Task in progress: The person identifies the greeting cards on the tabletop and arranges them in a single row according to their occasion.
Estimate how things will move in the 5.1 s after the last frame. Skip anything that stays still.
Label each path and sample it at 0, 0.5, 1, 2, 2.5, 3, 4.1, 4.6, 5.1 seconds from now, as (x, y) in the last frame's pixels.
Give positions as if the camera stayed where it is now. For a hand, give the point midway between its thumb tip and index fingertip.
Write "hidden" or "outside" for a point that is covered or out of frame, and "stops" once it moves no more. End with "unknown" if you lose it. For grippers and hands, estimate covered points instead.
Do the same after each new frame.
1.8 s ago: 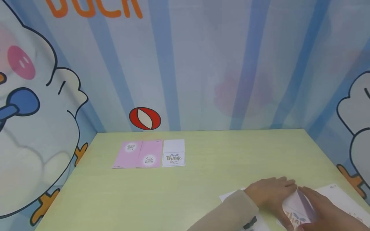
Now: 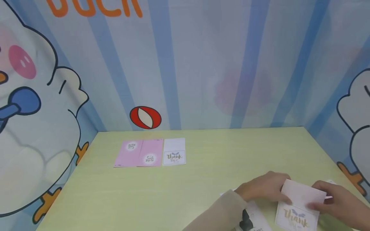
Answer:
white card with gold Thank You lettering and blue bow: (299, 207) (285, 182) (260, 166) (217, 148) (204, 147) (201, 146) (198, 148) stops
left hand: (283, 187) (265, 168) (242, 157) (203, 143) (194, 142) (190, 142) (188, 145) stops
right hand: (295, 194) (285, 170) (263, 159) (223, 142) (212, 141) (207, 141) (204, 144) stops

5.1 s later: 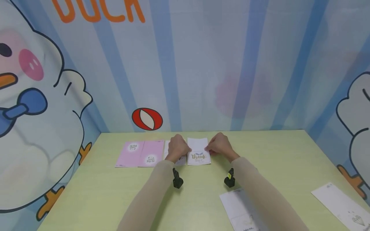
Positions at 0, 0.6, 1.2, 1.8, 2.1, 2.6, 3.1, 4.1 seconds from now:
white card with sprout design and heart message: (242, 214) (242, 214) (242, 214) (245, 212) (244, 213) (244, 213) (244, 211) (240, 193)
left hand: (189, 147) (188, 147) (215, 165) (227, 192) (231, 198) (230, 200) (229, 200) (223, 185)
right hand: (205, 146) (206, 147) (218, 158) (233, 190) (234, 198) (235, 200) (235, 198) (243, 181)

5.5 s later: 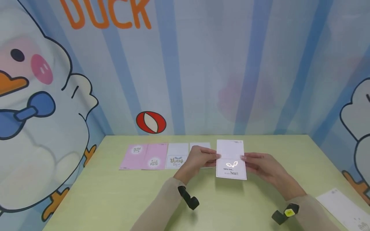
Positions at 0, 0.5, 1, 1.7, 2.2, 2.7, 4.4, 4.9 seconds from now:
white card with sprout design and heart message: (231, 159) (228, 152) (226, 152) stops
left hand: (217, 152) (215, 146) (213, 147) (213, 149) (212, 149) (211, 148) (262, 160) (300, 188)
right hand: (236, 153) (234, 146) (230, 147) (230, 147) (231, 148) (231, 149) (269, 156) (303, 173)

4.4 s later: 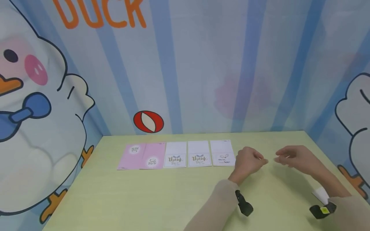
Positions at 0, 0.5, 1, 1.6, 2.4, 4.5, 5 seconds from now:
white card with diamond design: (342, 209) (342, 209) (345, 209) (349, 211) (349, 210) (323, 194) (293, 172)
left hand: (259, 157) (297, 183) unknown
right hand: (267, 153) (300, 169) (314, 185) (317, 187) (319, 188) (306, 171) (294, 165)

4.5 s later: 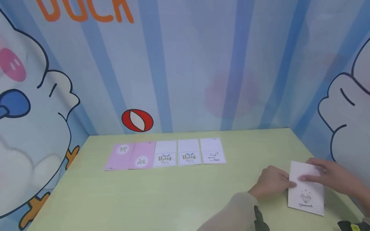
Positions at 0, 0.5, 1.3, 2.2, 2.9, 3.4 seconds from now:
white card with diamond design: (306, 188) (280, 168) (251, 154) (240, 147) (237, 147) (237, 147)
right hand: (291, 167) (280, 161) (255, 148) (243, 140) (240, 142) (240, 142)

